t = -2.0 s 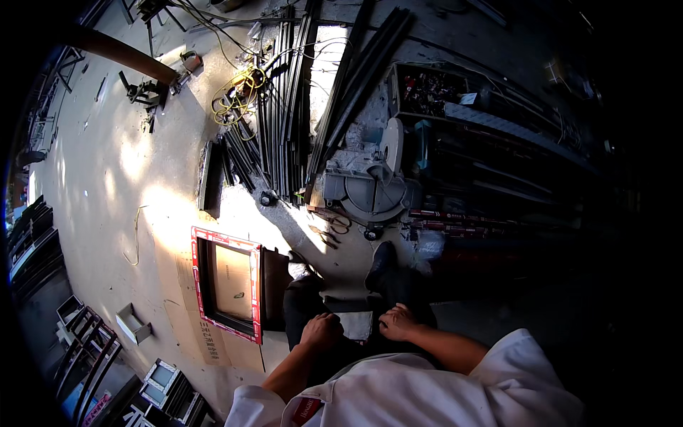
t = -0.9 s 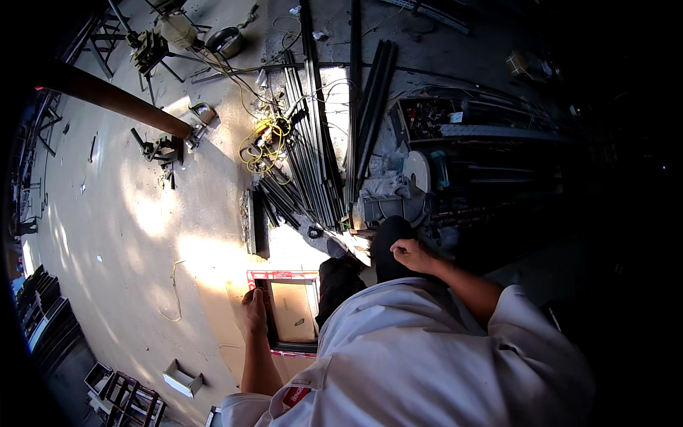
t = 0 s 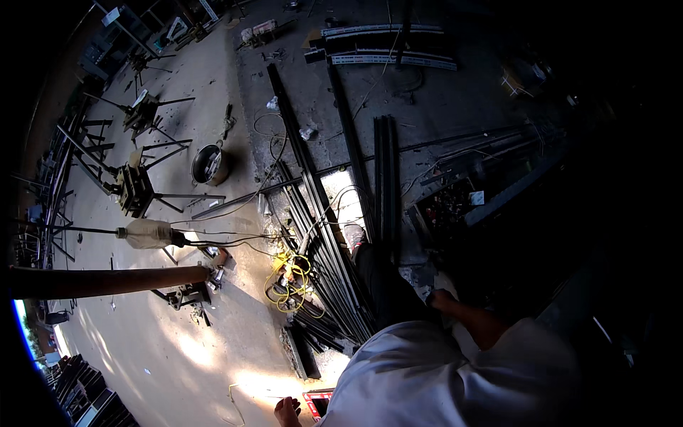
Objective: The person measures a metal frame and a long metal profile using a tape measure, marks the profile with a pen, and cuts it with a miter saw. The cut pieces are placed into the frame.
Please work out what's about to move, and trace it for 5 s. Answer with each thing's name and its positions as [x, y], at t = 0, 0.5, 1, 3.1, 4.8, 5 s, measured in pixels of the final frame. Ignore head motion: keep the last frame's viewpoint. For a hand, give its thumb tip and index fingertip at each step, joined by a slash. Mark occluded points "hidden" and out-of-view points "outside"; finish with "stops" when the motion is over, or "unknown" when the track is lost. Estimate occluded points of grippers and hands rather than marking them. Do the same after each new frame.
left hand: [288, 397]/[291, 398] [247, 225]/[253, 232] [251, 179]/[253, 185] [382, 32]/[382, 38] [519, 86]/[519, 90] [503, 81]/[502, 86]
right hand: [425, 298]/[426, 293] [399, 156]/[397, 161] [439, 224]/[437, 226] [497, 57]/[495, 60] outside outside

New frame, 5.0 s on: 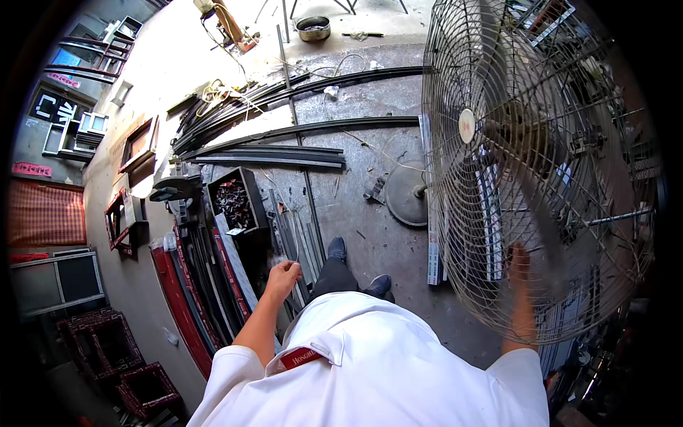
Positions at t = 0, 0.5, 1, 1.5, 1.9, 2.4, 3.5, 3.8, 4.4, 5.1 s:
left hand: [299, 264]/[302, 267] [267, 240]/[270, 243] [256, 248]/[260, 251] [258, 246]/[263, 249] [257, 239]/[262, 241] [174, 183]/[180, 185] [138, 141]/[144, 143] [131, 152]/[136, 152] [111, 177]/[116, 176] [122, 176]/[123, 170]
right hand: [519, 246]/[512, 252] [409, 306]/[410, 310] [361, 203]/[362, 208] [337, 156]/[341, 161] [328, 142]/[332, 148] [260, 86]/[263, 91] [172, 64]/[175, 67] [178, 71]/[181, 72] [137, 107]/[140, 108] [116, 143]/[119, 142]

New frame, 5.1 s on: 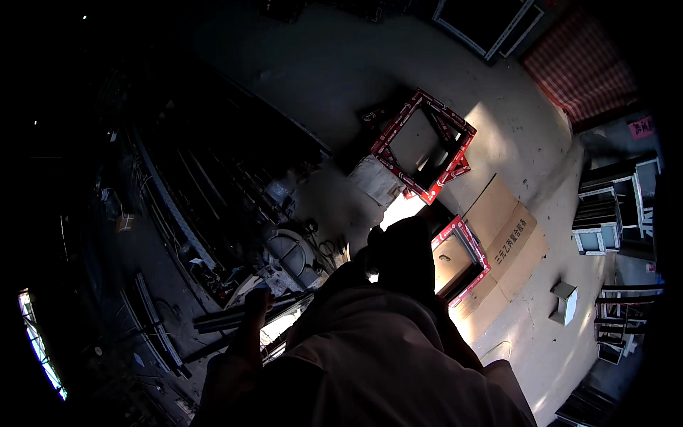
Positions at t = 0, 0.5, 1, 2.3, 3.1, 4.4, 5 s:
left hand: [265, 291]/[269, 300] [323, 287]/[324, 289] [326, 320]/[333, 320] [393, 229]/[398, 228] [344, 239]/[351, 239] [339, 256]/[339, 263] [335, 269]/[337, 274]
right hand: [425, 293]/[423, 293] [444, 194]/[443, 196] [374, 180]/[378, 185] [314, 165]/[316, 161] [293, 203]/[292, 204] [271, 198]/[270, 201] [300, 155]/[305, 156]

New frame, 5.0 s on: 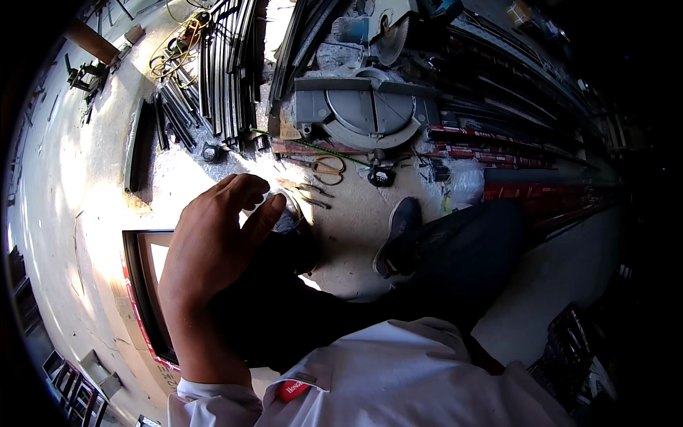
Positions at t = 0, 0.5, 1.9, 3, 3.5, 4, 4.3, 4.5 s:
black tape measure with green blade: [381, 176] [381, 176] [381, 176] [380, 177] [377, 189] [359, 206] stops
black metal frame with red film: [153, 294] [153, 294] [153, 294] [181, 289] stops
left hand: [277, 201]/[260, 192] [317, 194]/[298, 183] [267, 182]/[251, 196] [205, 272]/[197, 274] [209, 263]/[193, 263] [210, 253]/[191, 255] [209, 254]/[192, 259] [201, 254]/[184, 260]
right hand: [481, 273]/[469, 273] [552, 181]/[537, 175] [471, 205]/[467, 206] [383, 190]/[389, 165] [381, 200]/[382, 178] [365, 219]/[365, 198] stops

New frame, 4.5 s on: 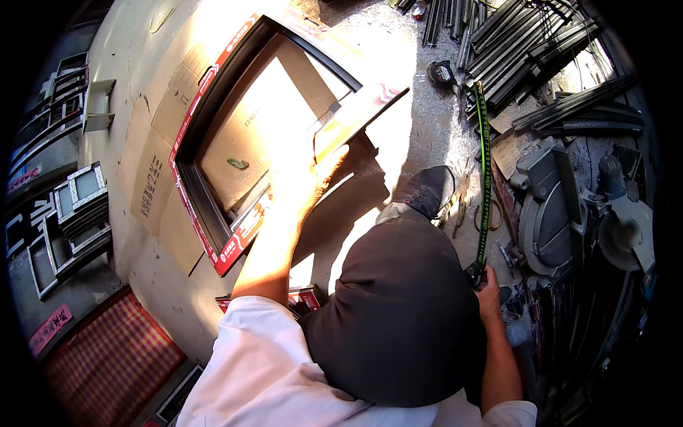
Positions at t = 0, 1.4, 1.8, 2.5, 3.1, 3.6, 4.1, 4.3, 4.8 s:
black tape measure with green blade: [476, 275] [464, 252] [436, 182] [375, 131] [385, 143] [384, 139] [385, 133] stops
black metal frame with red film: [272, 139] [263, 132] [263, 114] stops
left hand: [340, 150]/[314, 130] [349, 135]/[334, 119] [353, 84]/[352, 90] [322, 66]/[328, 72] [321, 64]/[326, 68] [319, 59]/[324, 64] stops
right hand: [465, 281]/[477, 268] [452, 263]/[470, 243] [422, 201]/[440, 172] [370, 150]/[388, 132] [381, 165]/[397, 143] [382, 161]/[401, 139] [385, 157]/[404, 132] [386, 154]/[402, 138] [384, 153]/[401, 140]

